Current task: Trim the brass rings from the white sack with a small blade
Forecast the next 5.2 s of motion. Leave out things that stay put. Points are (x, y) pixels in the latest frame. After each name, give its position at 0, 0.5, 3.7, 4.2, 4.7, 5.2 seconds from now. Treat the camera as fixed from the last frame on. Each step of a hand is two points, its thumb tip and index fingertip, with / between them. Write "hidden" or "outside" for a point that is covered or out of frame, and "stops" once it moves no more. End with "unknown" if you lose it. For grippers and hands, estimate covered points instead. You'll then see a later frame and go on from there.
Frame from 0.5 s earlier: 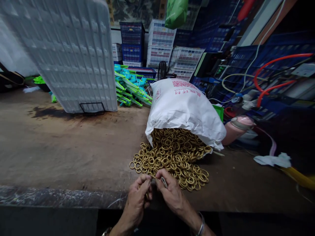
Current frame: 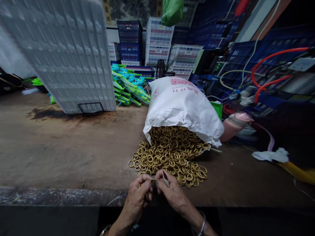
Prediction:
left hand: (152, 179)/(152, 182) (154, 183)/(154, 190) unknown

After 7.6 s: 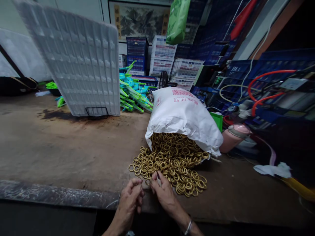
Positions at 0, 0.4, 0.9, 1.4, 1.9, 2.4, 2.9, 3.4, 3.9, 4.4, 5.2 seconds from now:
small blade with white-wrapped handle: (158, 178) (162, 183) (162, 190) (154, 195) (141, 185) (142, 184) (163, 179) (163, 185) (156, 194) (155, 186) (148, 174)
handful of brass rings: hidden hidden hidden hidden (124, 216) (125, 204) hidden hidden hidden hidden (134, 202)
brass ring: (148, 182) (152, 188) (154, 188) (151, 187) hidden hidden hidden hidden hidden hidden hidden
brass ring: hidden hidden hidden hidden hidden hidden (152, 189) (155, 192) (153, 189) (152, 199) hidden
left hand: (142, 183)/(142, 182) (153, 188)/(152, 197) (153, 186)/(151, 194) (151, 188)/(148, 197) (131, 191)/(133, 200) (131, 184)/(132, 191) (151, 190)/(155, 189) (155, 190)/(153, 197) (153, 188)/(150, 194) (152, 198)/(148, 206) (138, 184)/(139, 193)
right hand: (151, 179)/(152, 182) (153, 183)/(155, 189) (157, 188)/(156, 193) (160, 201)/(152, 193) (147, 190)/(141, 180) (148, 189)/(143, 183) (153, 184)/(154, 185) (155, 183)/(156, 191) (162, 199)/(153, 195) (162, 193)/(155, 187) (156, 180)/(149, 174)

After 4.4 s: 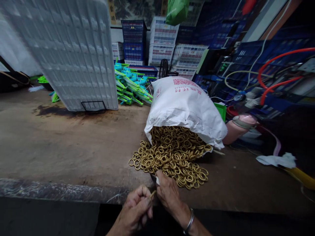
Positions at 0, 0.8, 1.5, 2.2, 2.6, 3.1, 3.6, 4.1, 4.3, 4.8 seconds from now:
small blade with white-wrapped handle: (156, 180) (148, 168) (165, 171) (161, 175) (154, 184) (155, 176) (150, 166) (160, 176) (160, 174) (161, 178)
brass ring: hidden hidden (151, 175) (151, 179) (150, 179) (143, 185) hidden hidden hidden hidden
left hand: (152, 194)/(149, 201) (138, 179)/(139, 188) (150, 176)/(149, 183) (150, 178)/(149, 185) (149, 179)/(147, 185) (142, 182)/(144, 191) (140, 182)/(142, 182) (146, 176)/(147, 175) (151, 178)/(150, 184) (149, 177)/(150, 184)
right hand: (163, 186)/(156, 180) (156, 174)/(149, 168) (154, 169)/(153, 173) (155, 173)/(153, 181) (159, 189)/(152, 185) (161, 182)/(153, 174) (155, 169)/(152, 165) (153, 174)/(154, 176) (151, 173)/(153, 178) (154, 174)/(153, 180)

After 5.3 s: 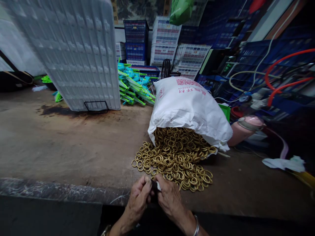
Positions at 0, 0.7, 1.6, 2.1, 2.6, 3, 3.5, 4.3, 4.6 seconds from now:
small blade with white-wrapped handle: (157, 186) (160, 184) (163, 185) (162, 183) (157, 189) (155, 189) (146, 165) (155, 175) (156, 173)
handful of brass rings: hidden (133, 194) hidden hidden hidden hidden (132, 203) hidden hidden
brass ring: hidden (153, 183) (153, 184) (153, 185) (152, 183) (151, 186) (135, 183) hidden hidden
left hand: (151, 178)/(151, 187) (138, 176)/(139, 182) (152, 181)/(151, 191) (151, 182)/(151, 193) (150, 180)/(149, 190) (151, 186)/(148, 197) (137, 182)/(140, 186) (145, 172)/(146, 174) (149, 175)/(148, 181)
right hand: (163, 193)/(154, 184) (161, 185)/(157, 183) (155, 183)/(156, 186) (154, 179)/(156, 187) (161, 193)/(153, 189) (162, 194)/(154, 187) (155, 168)/(148, 157) (148, 173)/(147, 176) (148, 171)/(150, 178)

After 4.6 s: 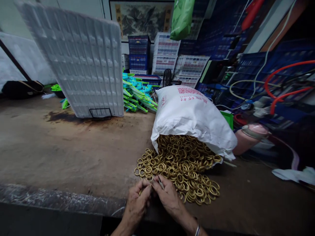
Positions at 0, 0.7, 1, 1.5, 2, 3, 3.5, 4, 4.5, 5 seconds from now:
small blade with white-wrapped handle: (160, 183) (168, 180) (161, 190) (161, 187) (148, 175) (150, 177) (165, 190) (170, 185) (169, 187) (163, 195)
brass ring: (151, 184) (158, 184) (157, 183) (158, 198) hidden hidden hidden hidden hidden hidden
brass ring: hidden hidden hidden hidden hidden (143, 178) (155, 190) (159, 190) (160, 190) (161, 187)
left hand: (153, 184)/(152, 191) (157, 183)/(158, 192) (156, 182)/(154, 190) (156, 196)/(153, 206) (139, 182)/(141, 184) (146, 179)/(144, 176) (157, 191)/(155, 189) (159, 190)/(158, 195) (160, 189)/(159, 199) (159, 187)/(158, 194)
right hand: (152, 180)/(154, 188) (160, 178)/(159, 187) (164, 195)/(156, 191) (166, 191)/(158, 188) (155, 179)/(149, 167) (156, 181)/(149, 179) (156, 188)/(160, 199) (162, 182)/(163, 196) (162, 184)/(162, 191) (169, 201)/(160, 196)

